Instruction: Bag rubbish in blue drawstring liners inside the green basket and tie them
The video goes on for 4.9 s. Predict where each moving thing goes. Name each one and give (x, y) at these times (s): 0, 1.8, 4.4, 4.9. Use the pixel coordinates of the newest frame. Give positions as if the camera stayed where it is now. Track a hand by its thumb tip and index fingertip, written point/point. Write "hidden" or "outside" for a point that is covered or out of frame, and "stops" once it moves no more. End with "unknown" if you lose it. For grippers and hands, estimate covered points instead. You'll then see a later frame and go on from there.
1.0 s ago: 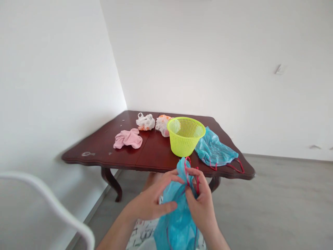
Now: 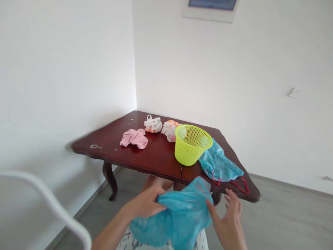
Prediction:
blue drawstring bin liner: (177, 214) (153, 222) hidden hidden
left hand: (172, 209)/(165, 213) (156, 208)/(159, 213) (152, 189)/(151, 193) (156, 188)/(156, 192)
right hand: (207, 201)/(222, 189) outside/(170, 240) unknown

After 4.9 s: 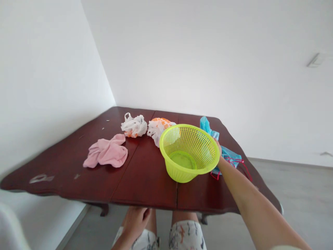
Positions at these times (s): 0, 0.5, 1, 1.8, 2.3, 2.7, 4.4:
blue drawstring bin liner: hidden (216, 149) (222, 156) (223, 157) (222, 157) (222, 159) (222, 163)
left hand: (148, 210)/(149, 214) (148, 212)/(149, 213) (137, 226)/(139, 229) (144, 230)/(144, 235) (149, 229)/(148, 236) (147, 241)/(146, 244) unknown

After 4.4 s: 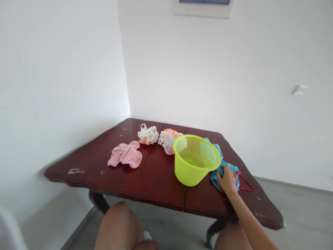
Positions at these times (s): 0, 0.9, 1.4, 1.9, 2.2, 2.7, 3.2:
right hand: (218, 170)/(220, 166) (227, 167)/(230, 169) (230, 167)/(232, 170) (217, 169)/(227, 163) (218, 173)/(221, 168) (233, 170)/(231, 166) (230, 171)/(232, 175)

